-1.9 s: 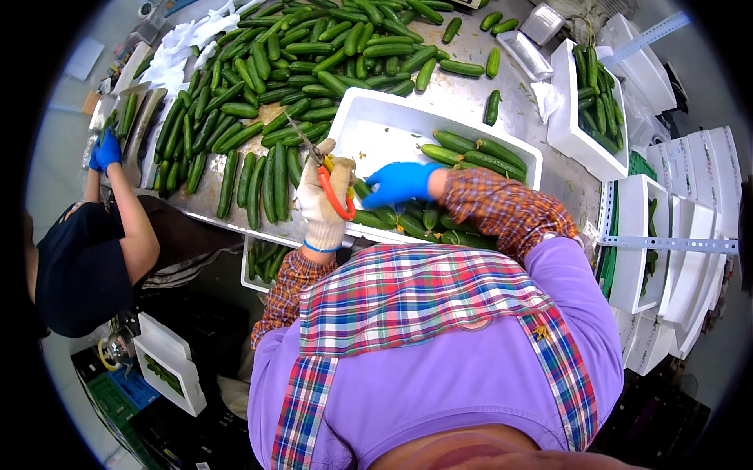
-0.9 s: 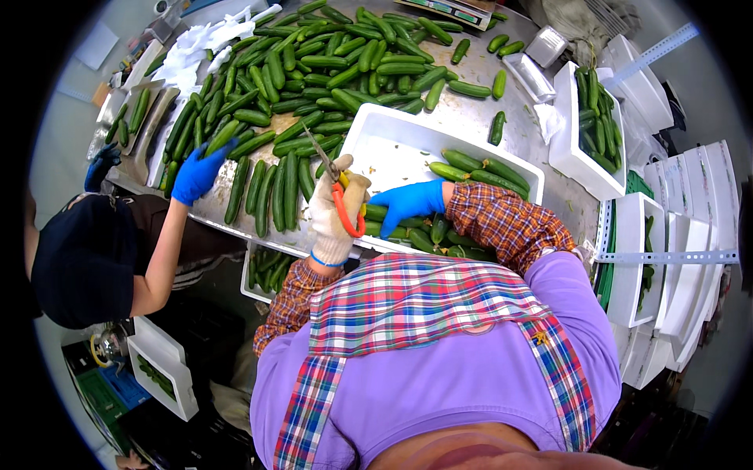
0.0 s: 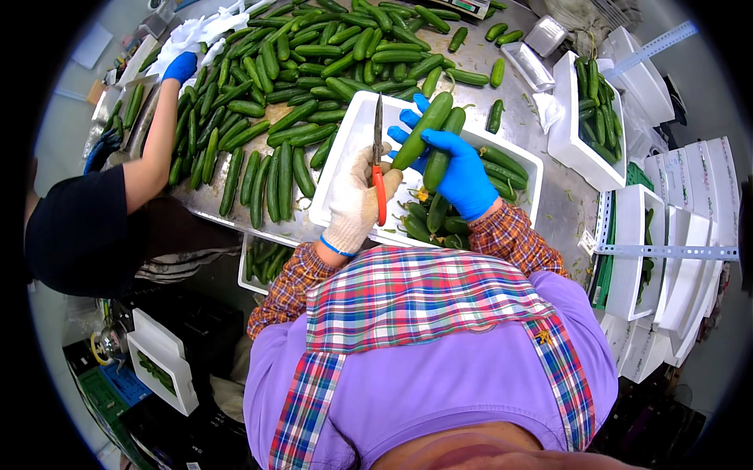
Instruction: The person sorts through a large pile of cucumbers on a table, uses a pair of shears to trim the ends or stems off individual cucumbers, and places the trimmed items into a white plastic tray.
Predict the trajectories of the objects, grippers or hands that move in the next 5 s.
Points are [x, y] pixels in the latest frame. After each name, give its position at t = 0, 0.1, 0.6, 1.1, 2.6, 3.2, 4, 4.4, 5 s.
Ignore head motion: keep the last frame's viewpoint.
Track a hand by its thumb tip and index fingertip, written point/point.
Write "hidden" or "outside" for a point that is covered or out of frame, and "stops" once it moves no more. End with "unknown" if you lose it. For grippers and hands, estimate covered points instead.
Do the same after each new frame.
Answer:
shears with orange and yellow handles: [378, 164] [376, 165] [374, 162] [360, 131] [388, 166] [387, 165] [390, 172] [363, 159] [389, 160]
pair of green cucumbers: [432, 139] [435, 139] [445, 142] [442, 170] [445, 142] [464, 146] [454, 155] [472, 154] [454, 147]
left hand: [401, 176]/[386, 150] [395, 176]/[383, 151] [392, 179]/[391, 157] [394, 144]/[375, 120] [403, 171]/[412, 168] [389, 183]/[387, 145] [384, 184]/[392, 152] [380, 174]/[372, 151] [414, 166]/[405, 145]
right hand: [432, 134]/[416, 107] [435, 134]/[417, 110] [454, 126]/[425, 108] [452, 147]/[397, 138] [458, 119]/[437, 102] [444, 157]/[440, 124] [442, 164]/[433, 133] [477, 132]/[439, 117] [464, 130]/[433, 113]

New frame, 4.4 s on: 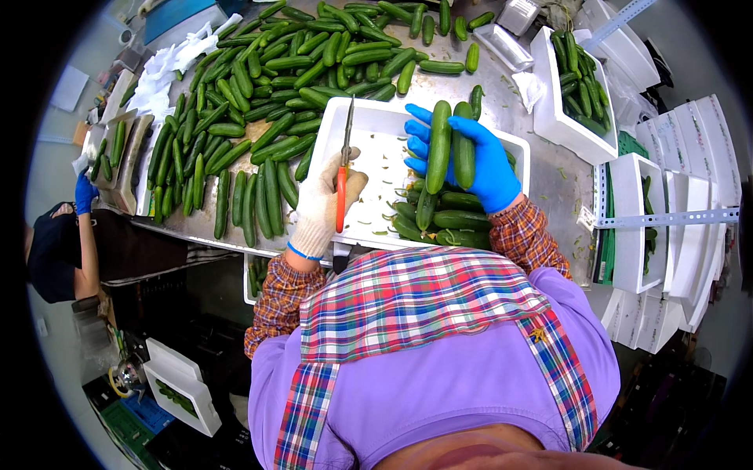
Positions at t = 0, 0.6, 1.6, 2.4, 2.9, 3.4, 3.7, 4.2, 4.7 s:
shears with orange and yellow handles: [345, 166] [370, 164] [336, 178] [341, 173] [342, 172] [340, 174] [339, 173] [342, 170] [366, 132]
pair of green cucumbers: [451, 147] [433, 143] [368, 54] hidden hidden hidden hidden hidden hidden
green cucumber: hidden hidden hidden [428, 207] [487, 129] [488, 152] [486, 162] [478, 178] hidden
left hand: [363, 179]/[353, 156] [395, 166]/[385, 146] [363, 182]/[352, 168] [368, 177]/[357, 165] [365, 178]/[355, 165] [364, 179]/[354, 164] [366, 179]/[355, 165] [373, 177]/[356, 159] [387, 142]/[362, 120]
right hand: [454, 123]/[415, 113] [441, 123]/[408, 109] [401, 37]/[374, 41] [454, 226]/[412, 207] [481, 153]/[472, 139] [487, 164]/[482, 139] [483, 174]/[482, 137] [505, 166]/[484, 121] [437, 216]/[412, 160]

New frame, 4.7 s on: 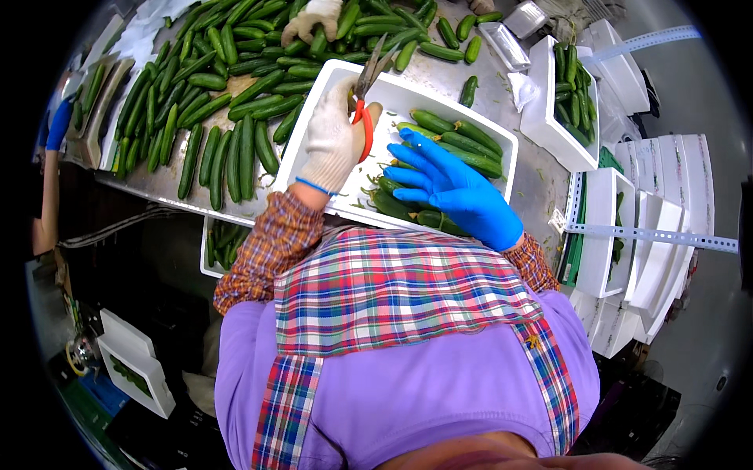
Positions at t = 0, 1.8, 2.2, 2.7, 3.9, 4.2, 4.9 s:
shears with orange and yellow handles: [361, 98] [359, 135] [362, 138] [357, 132] [366, 129] stops
bunch of three green cucumbers: hidden [446, 168] [466, 174] [467, 175] [475, 157] [469, 175] [469, 191]
left hand: [382, 111]/[359, 84] [371, 148]/[356, 125] [370, 151]/[360, 129] [369, 148]/[356, 126] [378, 143]/[363, 120] stops
right hand: [429, 192]/[408, 133] [444, 171]/[439, 161] [462, 192]/[449, 142] [466, 189]/[456, 138] [473, 185]/[459, 156] [470, 204]/[456, 175] [469, 211]/[462, 194]

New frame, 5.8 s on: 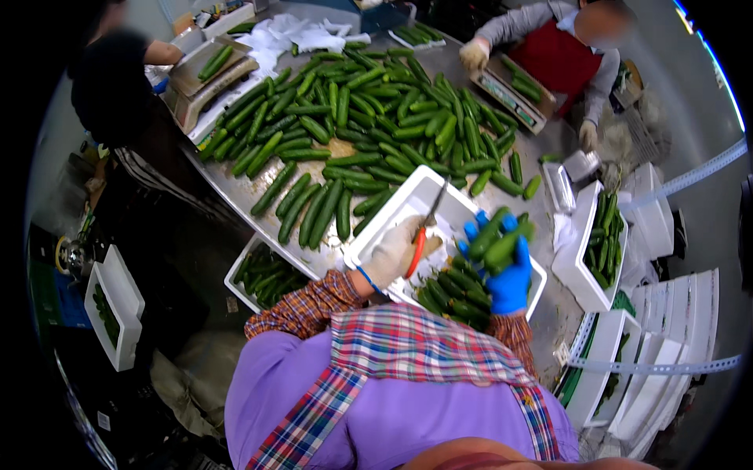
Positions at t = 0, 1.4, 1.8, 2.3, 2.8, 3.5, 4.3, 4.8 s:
shears with orange and yellow handles: [425, 228] [422, 246] [425, 253] [430, 239] [400, 228] [440, 233] [436, 244] [424, 219]
bunch of three green cucumbers: [499, 239] [490, 243] [488, 244] [482, 245] [481, 232] [461, 242] [450, 247] [441, 251]
left hand: [437, 244]/[429, 225] [410, 251]/[433, 227] [416, 258]/[433, 236] [426, 252]/[438, 220] [411, 242]/[411, 213] [439, 245]/[444, 216] [433, 254]/[441, 232] [429, 235]/[429, 203]
right hand: [517, 244]/[500, 221] [512, 243]/[497, 222] [507, 241]/[491, 222] [502, 241]/[487, 222] [460, 238]/[479, 218] [450, 250]/[456, 234] [441, 256]/[444, 242] [434, 260]/[431, 247]

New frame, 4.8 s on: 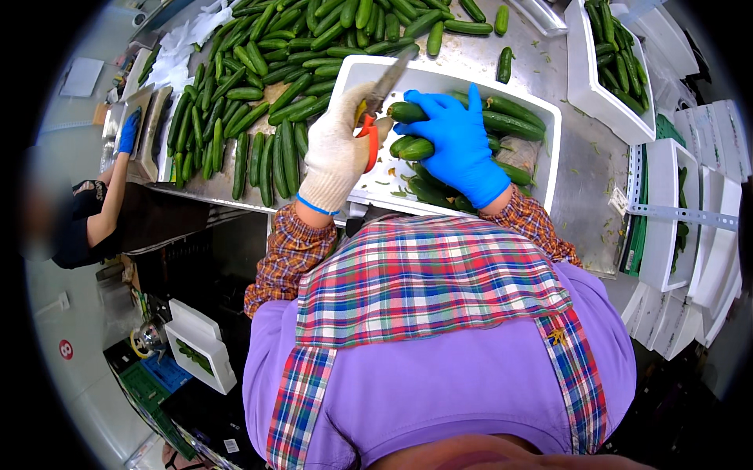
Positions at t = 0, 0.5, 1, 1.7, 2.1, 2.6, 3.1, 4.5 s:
shears with orange and yellow handles: [369, 110] [359, 108] [341, 125] [363, 142] [362, 141] [361, 123] [360, 119] [382, 111]
bunch of three green cucumbers: [412, 133] [405, 144] [419, 125] [337, 27] [318, 27] hidden hidden hidden
left hand: [384, 123]/[365, 91] [373, 120]/[370, 97] [361, 131]/[354, 113] [378, 148]/[373, 131] [380, 147]/[373, 131] [377, 131]/[373, 118] [377, 128]/[371, 114] [391, 128]/[379, 107]
right hand: [411, 145]/[399, 133] [412, 151]/[396, 144] [403, 153]/[395, 119] [342, 1]/[325, 10] [366, 13]/[344, 14] [494, 162]/[494, 147] [491, 152]/[493, 142] [495, 145]/[505, 143]

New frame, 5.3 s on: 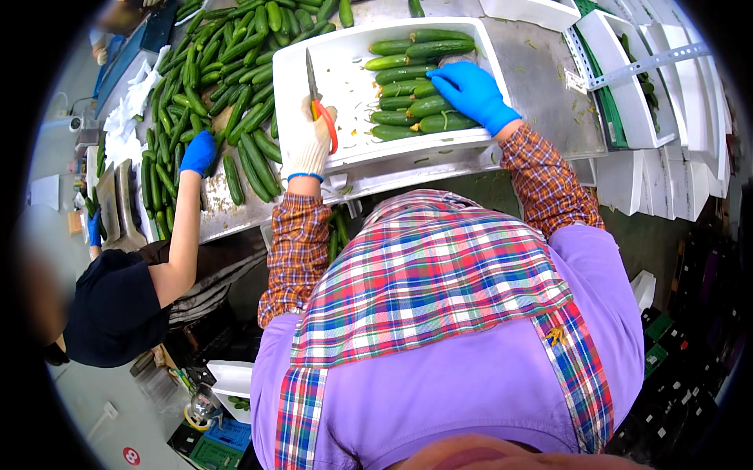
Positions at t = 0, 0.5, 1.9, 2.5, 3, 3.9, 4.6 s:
shears with orange and yellow handles: [316, 102] [318, 111] [320, 112] [321, 111] [318, 108] [357, 86] [360, 88]
bunch of green cucumbers: [408, 81] [408, 81] [408, 81] [407, 68] [404, 68] [393, 77] [386, 99]
left hand: [330, 109]/[316, 99] [332, 116]/[315, 105] [336, 118]/[321, 107] [334, 116]/[316, 106] [340, 111]/[325, 103] [373, 88]/[361, 71] [371, 100]/[353, 74]
right hand: [433, 83]/[434, 77] [434, 55]/[431, 29] [432, 73]/[427, 39] [427, 80]/[421, 41] [419, 80]/[412, 45] [397, 93]/[377, 49] [398, 107]/[372, 71]

